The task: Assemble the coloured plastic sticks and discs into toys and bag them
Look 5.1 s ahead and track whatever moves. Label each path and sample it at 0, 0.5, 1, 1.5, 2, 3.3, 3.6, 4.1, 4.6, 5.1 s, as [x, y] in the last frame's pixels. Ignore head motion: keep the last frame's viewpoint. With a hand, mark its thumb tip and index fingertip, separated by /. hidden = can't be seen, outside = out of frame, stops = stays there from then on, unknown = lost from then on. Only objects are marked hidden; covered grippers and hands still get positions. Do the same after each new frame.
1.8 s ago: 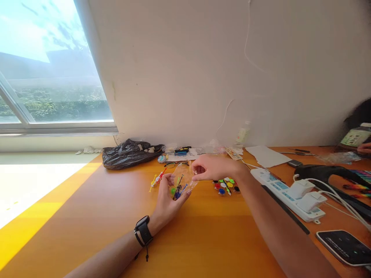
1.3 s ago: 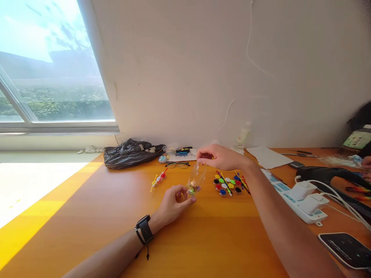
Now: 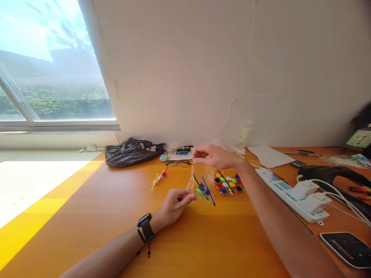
clear plastic bag of assembled toys: [202, 184] [204, 186] [205, 189] [198, 179] [192, 186] [197, 199] [192, 193] [189, 183] stops
red stick-and-disc toy: [164, 174] [164, 174] [164, 174] [164, 174] [164, 174] [174, 183] [192, 184] [213, 170] [216, 156] [198, 158]
white stick-and-disc toy: [159, 178] [159, 178] [159, 178] [159, 178] [159, 178] [167, 183] [182, 176] [211, 163] [220, 144] [200, 147]
left hand: [195, 194]/[194, 202] [200, 201]/[196, 211] [200, 199]/[201, 202] [190, 189]/[193, 191] [197, 198]/[192, 181] [201, 227]/[202, 205] [202, 219]/[202, 203] [197, 198]/[190, 187] [198, 200]/[192, 190] [198, 201]/[192, 190]
right hand: [195, 161]/[196, 163] [202, 160]/[201, 162] [196, 164]/[193, 165] [199, 160]/[199, 159] [198, 172]/[202, 175] [173, 187]/[171, 187] [195, 191]/[194, 189] [212, 171]/[211, 171] [216, 146]/[220, 151] [195, 152]/[200, 155]

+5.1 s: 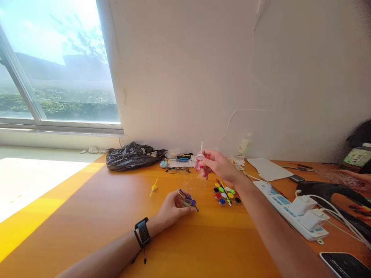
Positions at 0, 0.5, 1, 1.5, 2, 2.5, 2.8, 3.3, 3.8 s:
clear plastic bag of assembled toys: [190, 193] [190, 194] [191, 193] [191, 194] [187, 190] [191, 194] [193, 207] [189, 193] [192, 199]
red stick-and-disc toy: [198, 166] [198, 180] [193, 198] [194, 202] [193, 196] [193, 199] [193, 199] [194, 198] [199, 206]
white stick-and-disc toy: [201, 156] [200, 163] [206, 156] [196, 191] [193, 187] [191, 191] [193, 204] [190, 189] [194, 198]
left hand: [197, 210]/[191, 199] [198, 211]/[192, 201] [198, 210]/[194, 202] [198, 211]/[195, 202] [196, 205]/[192, 195] [193, 205]/[185, 184] [194, 205]/[184, 182] [194, 203]/[192, 196] [196, 211]/[190, 187]
right hand: [197, 161]/[201, 164] [195, 164]/[197, 166] [202, 156]/[201, 157] [197, 166]/[195, 159] [199, 180]/[198, 183] [198, 184]/[197, 187] [201, 189]/[199, 192] [195, 190]/[195, 189] [198, 189]/[198, 195]

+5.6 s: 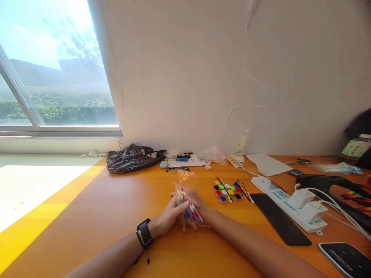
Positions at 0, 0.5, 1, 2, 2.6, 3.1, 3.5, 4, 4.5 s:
clear plastic bag of assembled toys: [191, 208] [189, 207] [191, 210] [192, 210] [191, 209] [199, 210] [194, 212] stops
yellow stick-and-disc toy: hidden [212, 167] [197, 168] [198, 189] [197, 202] [205, 209] [203, 209] stops
left hand: [191, 202]/[198, 211] [187, 190]/[197, 201] [193, 200]/[199, 198] [204, 224]/[202, 202] [203, 217]/[199, 205] [192, 195]/[195, 194] [188, 187]/[192, 198] [186, 189]/[184, 193] [182, 191]/[184, 190]

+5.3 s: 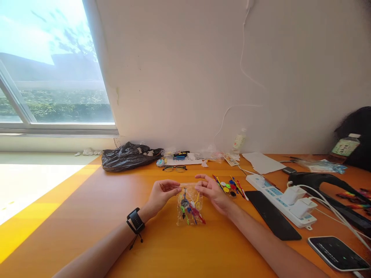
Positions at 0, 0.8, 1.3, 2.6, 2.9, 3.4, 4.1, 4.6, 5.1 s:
clear plastic bag of assembled toys: [190, 206] [192, 215] [191, 214] [193, 213] [192, 210] [194, 218] [190, 147] hidden hidden
red stick-and-disc toy: [197, 213] [200, 221] [198, 221] [200, 219] [199, 216] [201, 226] hidden hidden hidden
yellow stick-and-disc toy: [198, 204] [200, 209] [200, 210] [201, 208] [200, 205] [203, 215] hidden hidden hidden
left hand: [183, 190]/[180, 188] [186, 194]/[184, 195] [183, 191]/[184, 197] [185, 195]/[183, 198] [183, 193]/[182, 196] [186, 195]/[187, 195] [184, 191]/[185, 193] [185, 195]/[186, 198] [186, 196]/[184, 200]
right hand: [195, 187]/[194, 180] [192, 195]/[189, 191] [195, 193]/[192, 193] [193, 195]/[190, 194] [195, 194]/[193, 193] [198, 200]/[199, 201] [190, 140]/[194, 143] [202, 159]/[203, 159] [216, 168]/[208, 163]

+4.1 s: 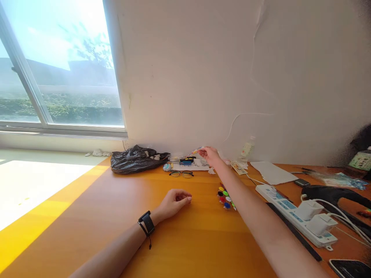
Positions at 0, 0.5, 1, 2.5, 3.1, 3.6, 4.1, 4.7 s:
empty clear plastic bag: hidden hidden hidden [200, 215] [197, 225] [154, 164] [143, 198] [140, 201]
pile of coloured discs and sticks: [225, 198] [225, 198] [225, 198] [225, 198] [225, 198] [225, 198] [225, 198] [239, 200]
left hand: [192, 198]/[193, 200] [193, 203]/[193, 205] [194, 204]/[192, 208] [193, 200]/[193, 194] [192, 196]/[183, 207] [154, 161]/[147, 167] [149, 214]/[155, 196] [204, 242]/[208, 212]
right hand: [198, 146]/[202, 149] [210, 165]/[211, 166] [223, 176]/[215, 170] [202, 198]/[202, 194] [198, 206]/[198, 197] [217, 188]/[214, 184] unknown

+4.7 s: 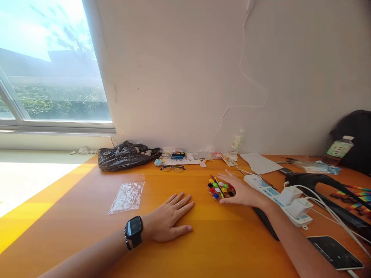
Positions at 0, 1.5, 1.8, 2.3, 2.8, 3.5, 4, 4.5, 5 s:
white plastic disc: hidden hidden hidden hidden [219, 196] [206, 192] [188, 204] stops
right hand: [220, 201]/[216, 176] [212, 195]/[210, 188] [209, 197]/[205, 183] [211, 199]/[207, 180] [219, 197]/[221, 197] [206, 192]/[204, 193] [188, 207]/[186, 211] [217, 179]/[213, 182] [218, 188]/[216, 191]

